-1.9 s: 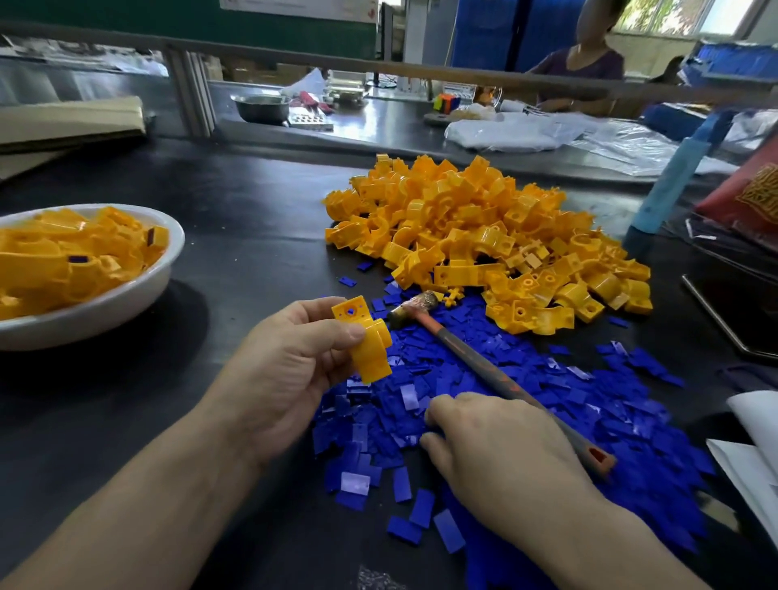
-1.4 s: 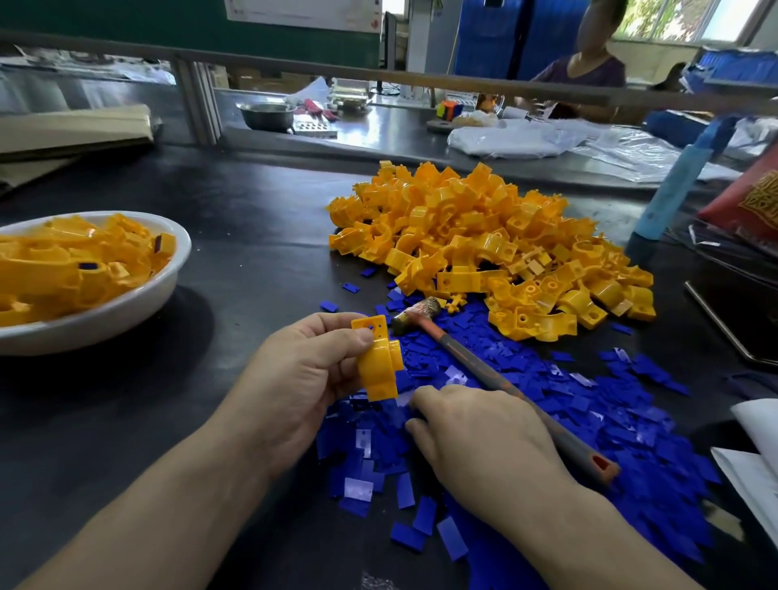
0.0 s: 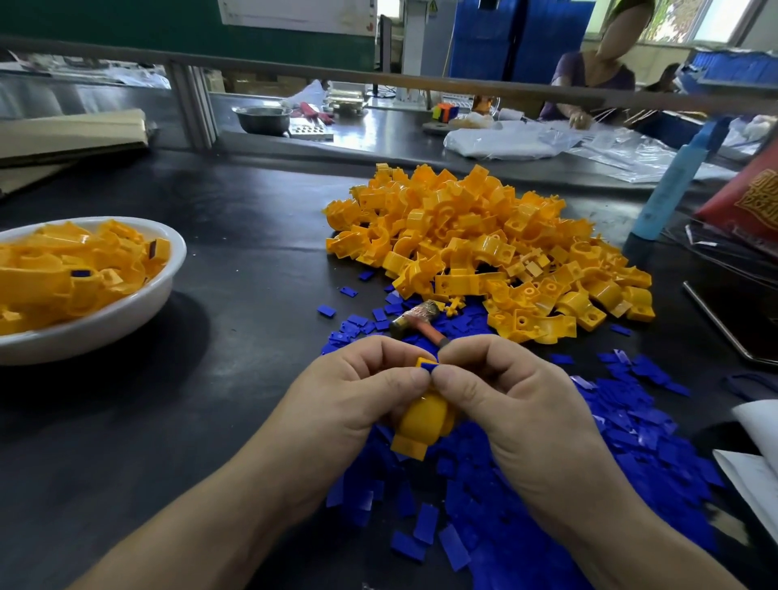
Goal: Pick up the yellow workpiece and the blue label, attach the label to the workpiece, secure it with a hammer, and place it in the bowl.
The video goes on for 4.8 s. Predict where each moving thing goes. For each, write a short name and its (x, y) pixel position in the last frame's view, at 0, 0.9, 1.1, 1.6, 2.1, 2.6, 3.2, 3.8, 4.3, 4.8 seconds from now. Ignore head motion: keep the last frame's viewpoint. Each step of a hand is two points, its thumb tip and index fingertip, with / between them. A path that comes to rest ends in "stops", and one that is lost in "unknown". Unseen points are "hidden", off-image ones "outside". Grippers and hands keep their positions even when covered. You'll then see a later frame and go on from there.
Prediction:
small hammer: (438, 337) (438, 337) (438, 337) (476, 371) (470, 327) (379, 399) (385, 382) (497, 360) (485, 359) (497, 369)
yellow plastic pipe clamp: (423, 415) (417, 416) (409, 419) (284, 365) (293, 363) (317, 366) (320, 364) (213, 242) (145, 216) (145, 216)
small blue plastic label: (429, 366) (425, 371) (421, 372) (291, 349) (293, 355) (303, 356) (315, 357) hidden hidden hidden
left hand: (422, 376)/(433, 368) (420, 371)/(431, 369) (420, 365)/(429, 369) (276, 331)/(289, 344) (289, 371)/(267, 350) (314, 374)/(292, 358) (312, 372)/(286, 358) (163, 214)/(216, 239) (127, 209)/(204, 225) (257, 268)/(302, 282)
right hand: (442, 380)/(428, 358) (439, 381)/(423, 357) (437, 390)/(422, 364) (465, 389)/(478, 343) (481, 352)/(465, 354) (394, 406)/(382, 365) (395, 403)/(384, 365) (517, 430)/(505, 388) (497, 418)/(501, 378) (475, 313)/(508, 266)

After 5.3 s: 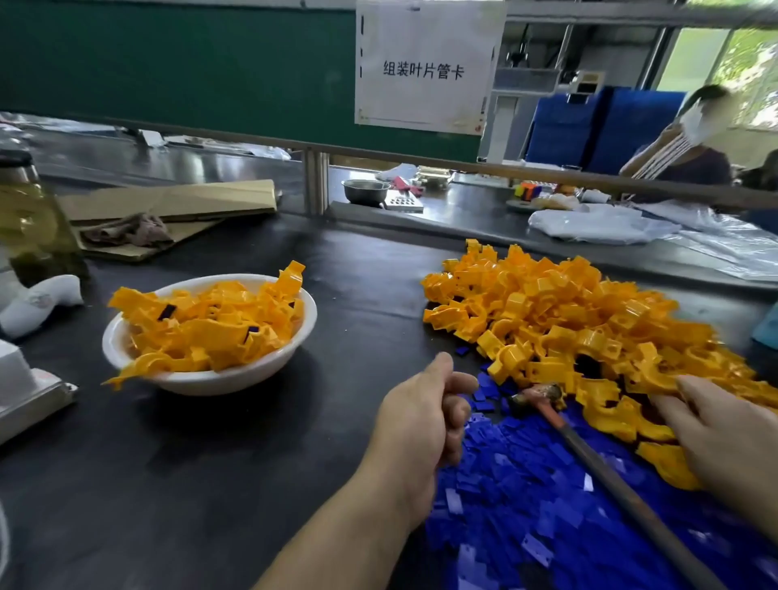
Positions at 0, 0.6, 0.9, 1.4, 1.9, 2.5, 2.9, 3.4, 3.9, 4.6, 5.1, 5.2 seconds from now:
small hammer: (608, 477) (608, 477) (608, 477) (608, 477) (608, 477) (608, 477) (608, 477) (608, 477) (608, 477) (609, 480) (596, 465) (578, 467)
yellow plastic pipe clamp: hidden (570, 446) (461, 414) (502, 449) (510, 461) (530, 473) (565, 503) (569, 510) (567, 509) (412, 448) (410, 427) (411, 427)
small blue plastic label: hidden hidden hidden hidden hidden hidden (589, 471) (584, 470) (588, 471) (432, 429) (419, 421) (421, 420)
left hand: (446, 360)/(476, 387) (570, 444)/(571, 437) (464, 388)/(470, 391) (522, 433)/(514, 418) (536, 447)/(520, 428) (546, 458)/(533, 437) (581, 479)/(574, 456) (580, 473)/(576, 459) (576, 465)/(582, 460) (424, 405)/(431, 414) (420, 445)/(394, 418) (419, 440)/(393, 423)
right hand: (649, 397)/(649, 415) (580, 476)/(556, 490) (547, 580)/(567, 502) (567, 505)/(568, 509) (540, 514)/(549, 494) (608, 463)/(593, 466) (608, 482)/(591, 472) (607, 486)/(584, 453) (611, 486)/(586, 451) (613, 488)/(613, 458) (597, 477)/(595, 473) (579, 484)/(576, 469)

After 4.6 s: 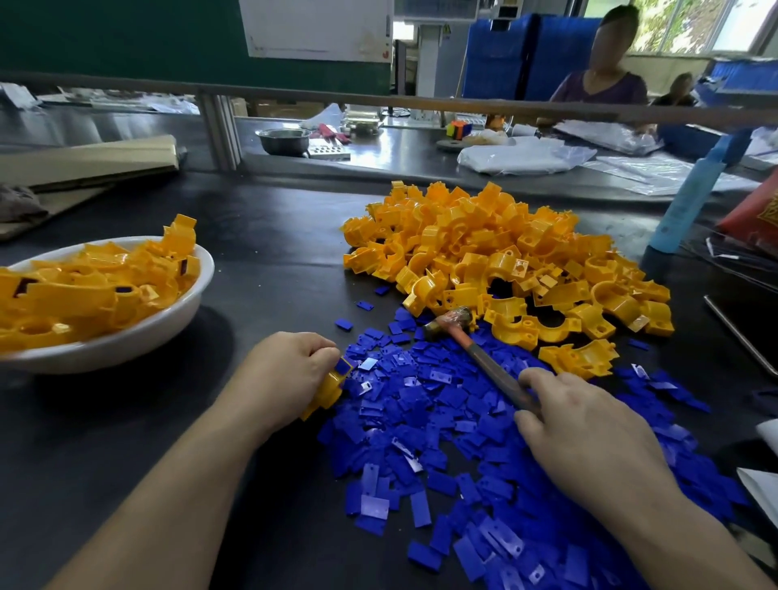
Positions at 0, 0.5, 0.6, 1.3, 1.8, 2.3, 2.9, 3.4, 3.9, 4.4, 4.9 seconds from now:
small hammer: (508, 384) (467, 367) (437, 370) (355, 399) (403, 370) (487, 358) (500, 384) stops
yellow plastic pipe clamp: (327, 388) (326, 369) (328, 368) (332, 371) (333, 371) (203, 268) (133, 230) stops
left hand: (331, 344)/(342, 353) (332, 383)/(306, 363) (331, 379)/(306, 368) (328, 376)/(304, 378) (325, 377)/(299, 373) (167, 243)/(203, 248) (196, 245)/(253, 252) (309, 303)/(343, 320) (380, 329)/(403, 351) (409, 340)/(427, 365) (419, 350)/(437, 379)
right hand: (505, 389)/(507, 363) (479, 379)/(470, 374) (459, 387)/(446, 372) (397, 409)/(384, 373) (451, 394)/(445, 359) (536, 450)/(516, 401) (524, 369)/(557, 319) (514, 351)/(530, 329) (549, 303)/(567, 321) (532, 309)/(556, 300) (532, 343)/(544, 326)

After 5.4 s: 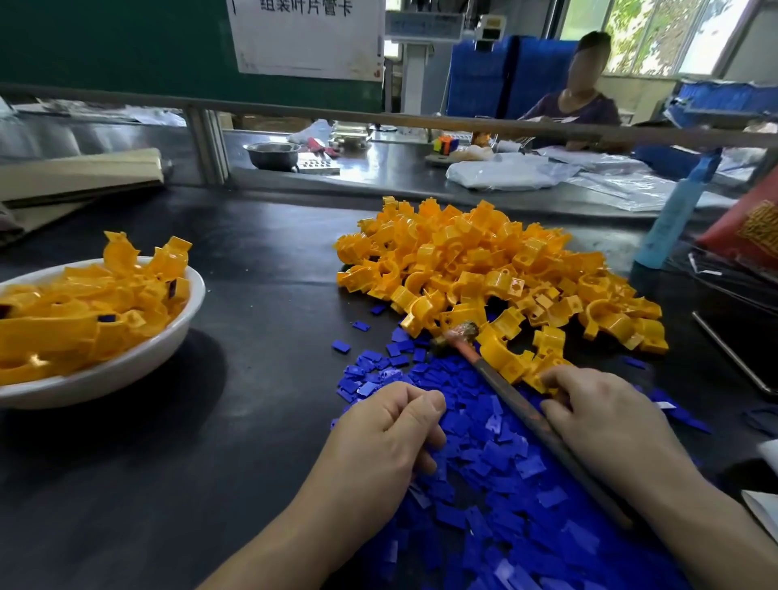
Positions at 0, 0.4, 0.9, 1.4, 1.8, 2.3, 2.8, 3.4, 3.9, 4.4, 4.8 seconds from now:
yellow plastic pipe clamp: (547, 372) (551, 370) (500, 367) (439, 389) (417, 412) (428, 424) (428, 424) (433, 433) (455, 448) (462, 462) (461, 459)
left hand: (434, 389)/(449, 413) (434, 392)/(447, 418) (460, 399)/(461, 381) (409, 373)/(433, 377) (426, 406)/(418, 378) (431, 409)/(419, 378) (432, 408)/(417, 377) (442, 417)/(429, 381) (467, 444)/(454, 397) (472, 419)/(471, 401) (467, 434)/(471, 408)
right hand: (539, 388)/(533, 365) (530, 387)/(514, 372) (534, 382)/(518, 346) (462, 419)/(456, 385) (452, 488)/(458, 438) (442, 473)/(449, 434) (460, 441)/(455, 426) (476, 427)/(458, 410) (486, 415)/(478, 389) (469, 427)/(473, 408) (481, 436)/(466, 401)

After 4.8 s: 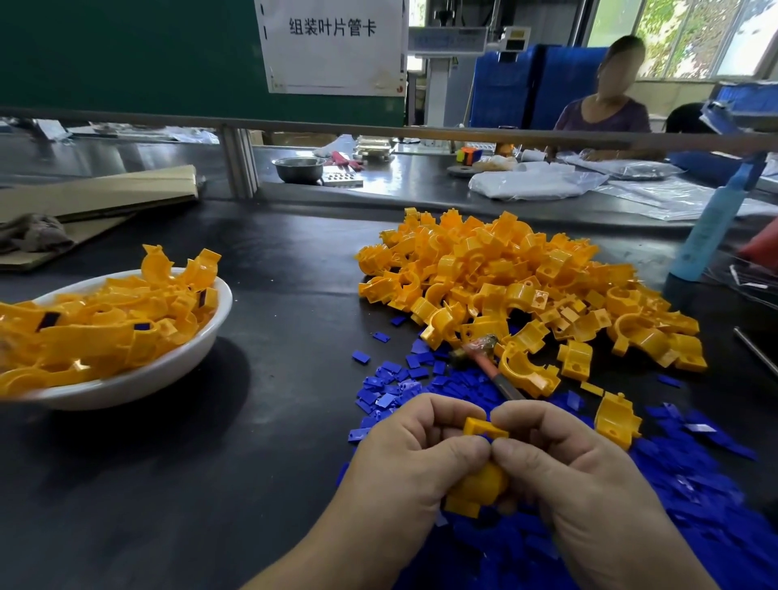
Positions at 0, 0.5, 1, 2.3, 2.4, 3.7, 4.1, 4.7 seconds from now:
small hammer: (507, 389) (507, 389) (507, 389) (436, 429) (420, 441) hidden hidden (533, 415)
yellow plastic pipe clamp: (479, 477) (483, 492) (486, 455) (331, 404) (331, 404) hidden hidden (136, 273)
small blue plastic label: (486, 437) (488, 431) (489, 425) (339, 396) (340, 396) hidden hidden hidden
left hand: (485, 451)/(490, 424) (480, 437)/(488, 424) (533, 505)/(493, 422) (338, 416)/(316, 390) (337, 415)/(316, 391) unknown
right hand: (499, 454)/(484, 417) (505, 457)/(481, 425) (510, 439)/(499, 413) (443, 468)/(429, 411) (431, 476)/(418, 419) unknown

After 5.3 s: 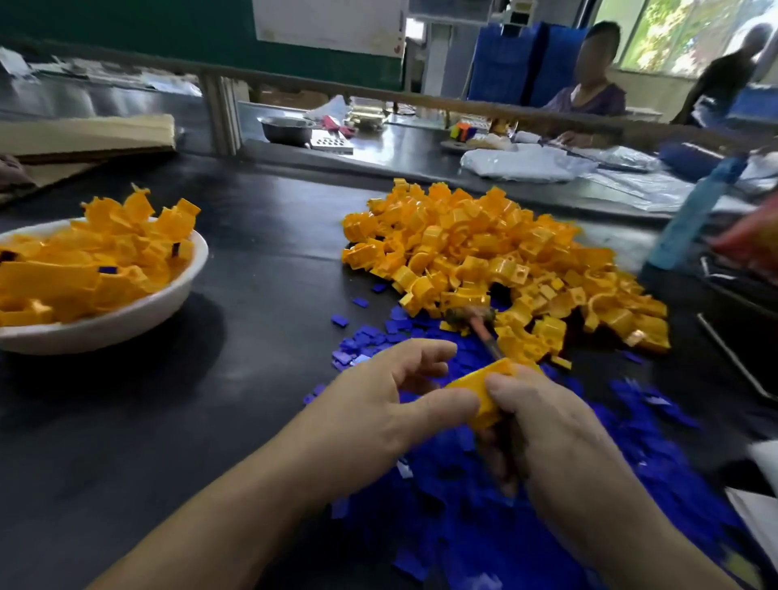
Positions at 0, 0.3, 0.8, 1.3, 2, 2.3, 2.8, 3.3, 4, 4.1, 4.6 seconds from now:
yellow plastic pipe clamp: (483, 389) (443, 408) (414, 386) (403, 379) (427, 387) (439, 394) (445, 421) (447, 430) (446, 435) (447, 435) (448, 443)
left hand: (476, 397)/(467, 353) (465, 439)/(468, 403) (442, 418)/(433, 357) (412, 352)/(419, 353) (455, 391)/(442, 374) (480, 406)/(461, 381) (453, 380)/(473, 376) (453, 376)/(470, 386) (449, 381)/(462, 389) stops
right hand: (484, 380)/(469, 421) (465, 398)/(457, 395) (447, 438)/(454, 433) (435, 434)/(448, 434) (473, 395)/(462, 373) (466, 400)/(466, 371) (471, 411)/(458, 373) (466, 409)/(463, 377) (470, 408)/(454, 369) (470, 408)/(453, 372) (465, 406)/(451, 376)

